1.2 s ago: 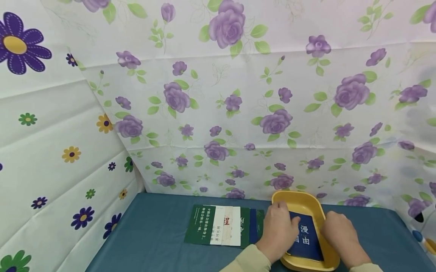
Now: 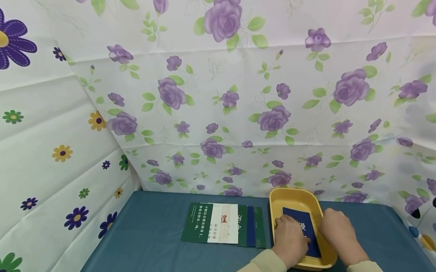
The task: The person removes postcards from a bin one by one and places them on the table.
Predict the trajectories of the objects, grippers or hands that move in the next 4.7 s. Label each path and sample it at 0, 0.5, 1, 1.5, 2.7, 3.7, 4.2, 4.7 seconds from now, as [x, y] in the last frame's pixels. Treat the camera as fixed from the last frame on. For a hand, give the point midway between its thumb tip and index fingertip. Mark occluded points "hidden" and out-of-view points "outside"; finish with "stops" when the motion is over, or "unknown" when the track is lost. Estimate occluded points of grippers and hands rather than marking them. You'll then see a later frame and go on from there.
blue postcard reading 浪漫自由: [304, 230] [304, 231] [304, 231] [304, 233] [285, 212] [240, 192] [222, 191] [201, 198]
left hand: [294, 225] [293, 230] [289, 228] [287, 230] [269, 204] [228, 186] [210, 187] [190, 193]

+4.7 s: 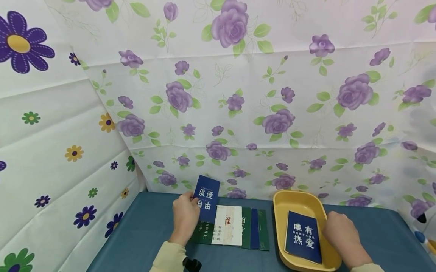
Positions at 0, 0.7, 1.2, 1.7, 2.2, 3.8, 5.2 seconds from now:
blue postcard reading 浪漫自由: [206, 199] [194, 215] [195, 220] stops
left hand: [195, 194] [181, 212] [180, 217] [181, 218] [181, 219] [283, 213] [296, 238]

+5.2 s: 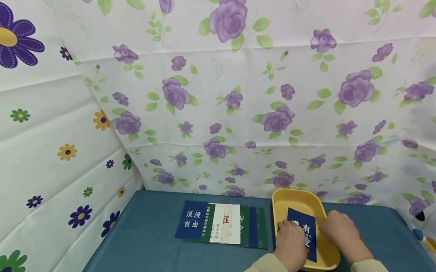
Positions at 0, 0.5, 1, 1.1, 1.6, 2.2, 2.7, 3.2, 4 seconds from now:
blue postcard reading 唯有热爱: [305, 233] [306, 232] [307, 230] [307, 230] [305, 231] [296, 213] [271, 198] [250, 193] [212, 190]
left hand: [295, 236] [291, 233] [289, 226] [290, 227] [290, 229] [282, 210] [257, 197] [237, 191] [200, 189]

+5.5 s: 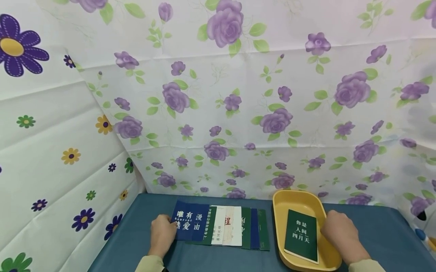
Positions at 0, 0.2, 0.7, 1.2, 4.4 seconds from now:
left hand: [174, 222] [173, 223] [173, 223] [187, 202] [296, 236]

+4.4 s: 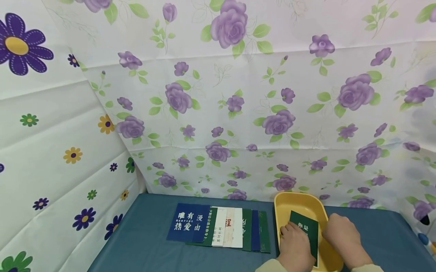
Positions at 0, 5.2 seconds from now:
green postcard reading 你是人间四月天: [306, 233] [182, 198]
left hand: [297, 238] [171, 203]

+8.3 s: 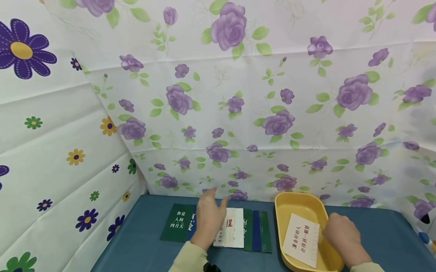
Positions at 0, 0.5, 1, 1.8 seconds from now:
left hand: [220, 190] [262, 198] [293, 213] [299, 230]

